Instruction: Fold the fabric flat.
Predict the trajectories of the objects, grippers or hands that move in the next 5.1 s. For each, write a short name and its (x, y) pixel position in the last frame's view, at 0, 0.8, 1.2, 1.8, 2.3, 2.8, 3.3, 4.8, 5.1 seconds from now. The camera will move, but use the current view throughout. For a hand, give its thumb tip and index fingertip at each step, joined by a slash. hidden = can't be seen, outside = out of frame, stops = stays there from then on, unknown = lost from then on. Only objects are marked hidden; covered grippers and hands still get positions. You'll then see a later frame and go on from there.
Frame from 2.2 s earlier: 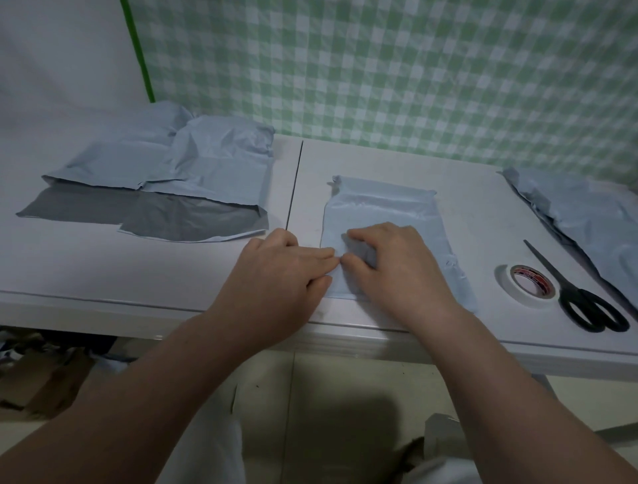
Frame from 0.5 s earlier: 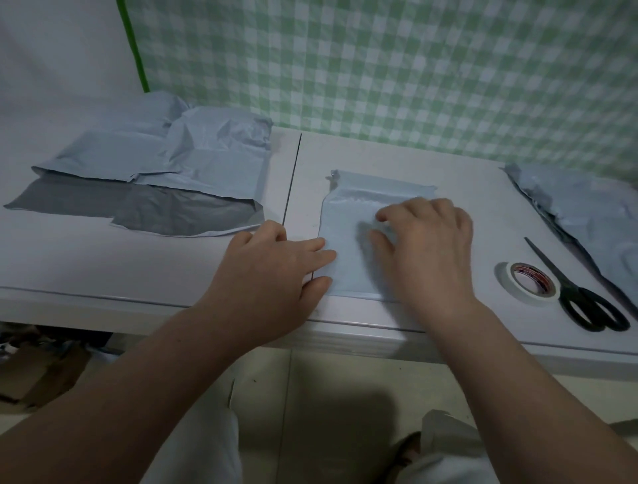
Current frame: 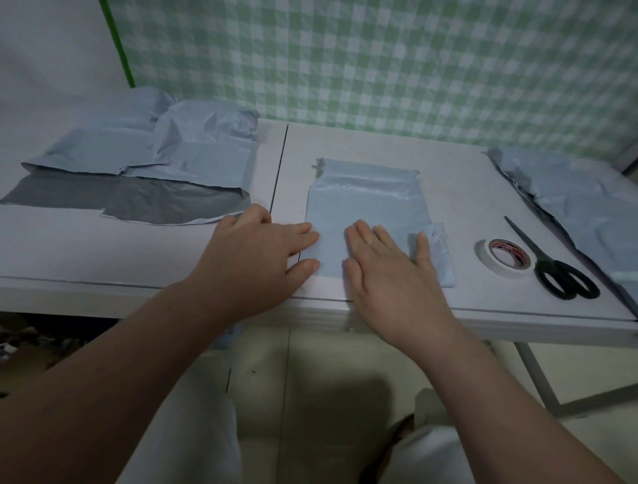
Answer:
left hand: (315, 257)/(315, 236) (333, 246)/(336, 250) (389, 262)/(389, 222) (368, 259)/(367, 220) (368, 257)/(369, 219) (368, 257)/(368, 218) (367, 258)/(367, 220) (349, 279)/(345, 272) (327, 275)/(323, 264)
right hand: (351, 253)/(350, 216) (428, 261)/(422, 225) (427, 262)/(423, 226) (381, 291)/(376, 281) (463, 290)/(457, 283) (433, 267)/(443, 278) (434, 257)/(455, 291) (427, 285)/(422, 279) (435, 285)/(433, 280)

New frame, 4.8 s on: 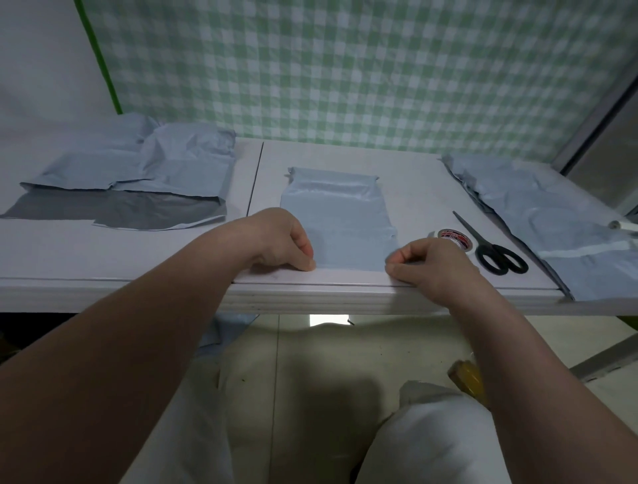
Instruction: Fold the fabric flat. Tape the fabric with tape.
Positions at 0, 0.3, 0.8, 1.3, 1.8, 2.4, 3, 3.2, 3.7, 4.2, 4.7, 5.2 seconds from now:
white tape roll: (454, 240) (454, 240) (454, 240) (447, 243) (386, 222) (361, 240) (354, 235) (351, 239) (356, 248) (358, 251) (357, 242) (363, 244)
left hand: (316, 268)/(312, 261) (297, 265)/(293, 256) (277, 262)/(277, 250) (279, 248)/(291, 225) (354, 212)/(351, 181) (348, 223)/(363, 201) (348, 229)/(352, 203) (348, 237)/(351, 216) (376, 256)/(370, 227) (373, 259)/(372, 233) (345, 234)/(349, 232) (346, 240)/(353, 242)
right hand: (381, 268)/(378, 264) (390, 269)/(388, 264) (401, 270)/(393, 266) (443, 244)/(444, 236) (396, 230)/(386, 229) (379, 242)/(359, 245) (369, 252)/(358, 248) (370, 254)/(351, 254) (366, 251)/(358, 271) (365, 272)/(350, 275) (358, 245)/(339, 252) (355, 249)/(352, 259)

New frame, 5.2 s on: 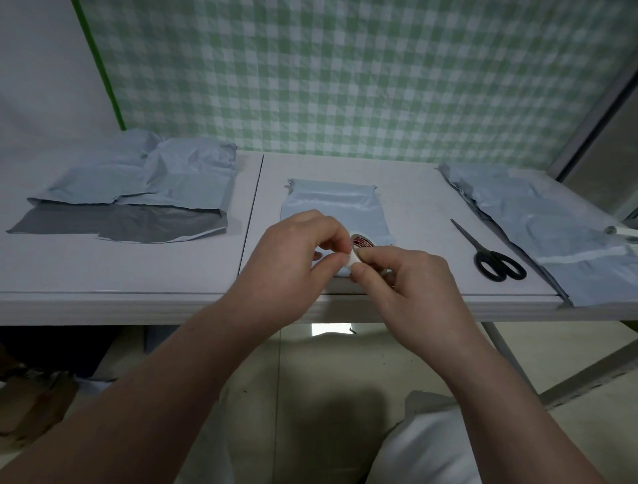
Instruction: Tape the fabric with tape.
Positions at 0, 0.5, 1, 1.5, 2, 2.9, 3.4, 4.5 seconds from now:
white tape roll: (362, 254) (360, 250) (358, 254) (355, 206) (353, 211) (342, 209) (343, 213) (338, 217)
left hand: (346, 250)/(352, 252) (347, 244)/(351, 246) (323, 230)/(328, 240) (279, 189)/(288, 195) (276, 207)/(280, 215) (279, 200)/(280, 210) (283, 209)/(281, 220) (281, 218)/(276, 228)
right hand: (354, 259)/(352, 269) (357, 255)/(353, 265) (351, 243)/(356, 268) (356, 178)/(365, 221) (334, 187)/(350, 213) (334, 187)/(339, 211) (324, 199)/(336, 215) (314, 211)/(327, 222)

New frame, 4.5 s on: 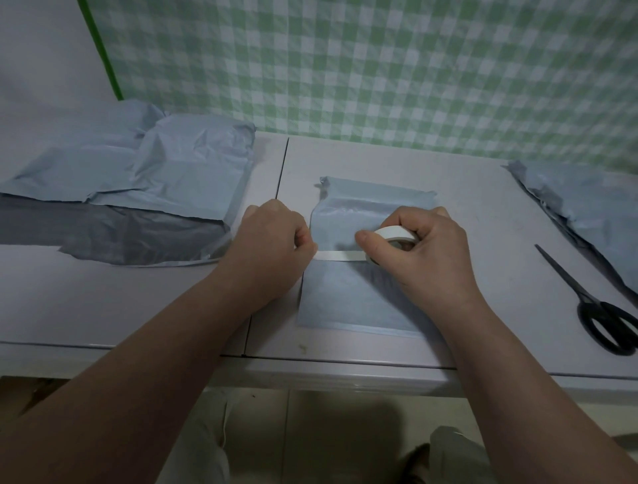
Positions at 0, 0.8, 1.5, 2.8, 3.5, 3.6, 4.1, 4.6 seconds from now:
white tape roll: (393, 245) (390, 242) (408, 248) (424, 249) (425, 251) (438, 251) (462, 253) (454, 255)
left hand: (310, 233)/(303, 247) (372, 291)/(347, 228) (378, 299)/(343, 237) (391, 291)/(376, 243) (415, 300)/(386, 243) (415, 302)/(386, 244) (415, 301)/(389, 243) (416, 301)/(404, 249)
right hand: (358, 232)/(376, 249) (352, 232)/(373, 248) (381, 217)/(409, 247) (434, 209)/(430, 228) (413, 211)/(429, 241) (417, 215)/(436, 239) (433, 231)/(457, 251) (420, 247)/(445, 261)

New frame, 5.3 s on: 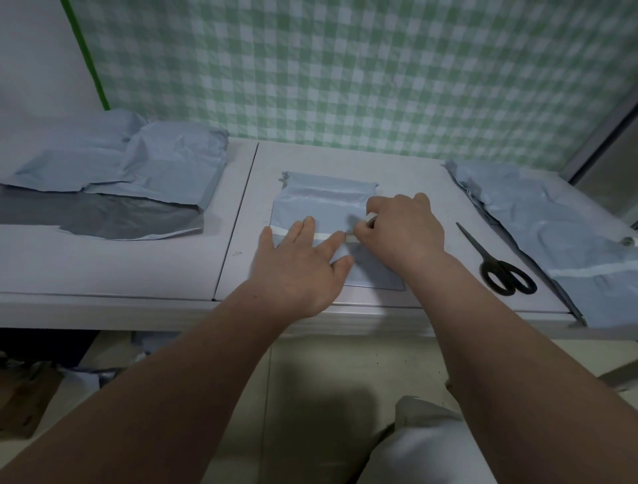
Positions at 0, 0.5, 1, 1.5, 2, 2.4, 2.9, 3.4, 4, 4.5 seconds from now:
white tape roll: (375, 225) (378, 222) (379, 221) (387, 232) (389, 229) (408, 232) (402, 232) (404, 231) (419, 230) (415, 226)
left hand: (346, 253)/(340, 223) (297, 246)/(282, 220) (336, 247)/(335, 230) (370, 247)/(368, 234) (371, 249)/(368, 232) (368, 250)/(365, 237) (379, 255)/(385, 231) (394, 259)/(385, 242) (397, 258)/(384, 239) (405, 256)/(386, 239)
right hand: (363, 217)/(367, 219) (369, 214)/(371, 212) (370, 214)/(372, 214) (386, 205)/(382, 216) (389, 209)/(387, 226) (402, 210)/(406, 226) (395, 203)/(402, 230) (395, 206)/(397, 227) (414, 213)/(420, 230) (397, 216)/(407, 216)

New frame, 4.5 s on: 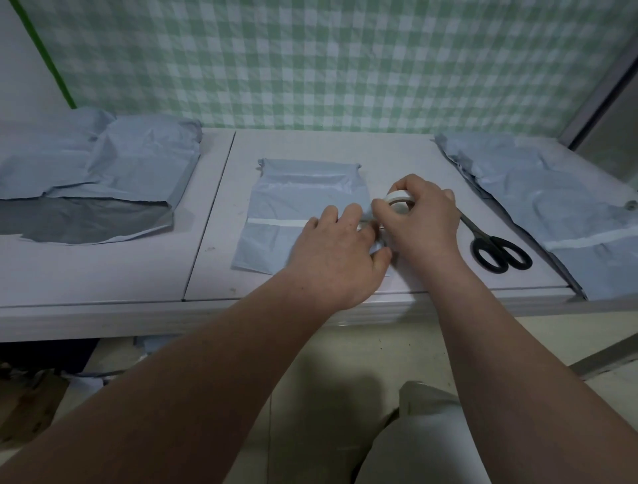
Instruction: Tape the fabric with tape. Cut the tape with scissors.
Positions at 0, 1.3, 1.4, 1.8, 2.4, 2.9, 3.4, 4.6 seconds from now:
white tape roll: (399, 206) (403, 205) (404, 204) (407, 204) (391, 206) (363, 192) (363, 199) (352, 201)
black-handled scissors: (481, 237) (481, 237) (481, 237) (481, 237) (481, 237) (487, 239) (462, 227) (416, 247)
left hand: (388, 239)/(370, 223) (248, 213)/(248, 228) (265, 204)/(262, 225) (398, 267)/(389, 274) (390, 211)/(385, 206) (357, 187)/(362, 194) (354, 196)/(357, 198) (342, 200)/(341, 209)
right hand: (379, 197)/(389, 196) (384, 202)/(402, 196) (383, 198)/(402, 195) (394, 183)/(402, 193) (406, 184)/(403, 197) (506, 245)/(510, 238) (470, 245)/(483, 233) (416, 232)/(428, 256)

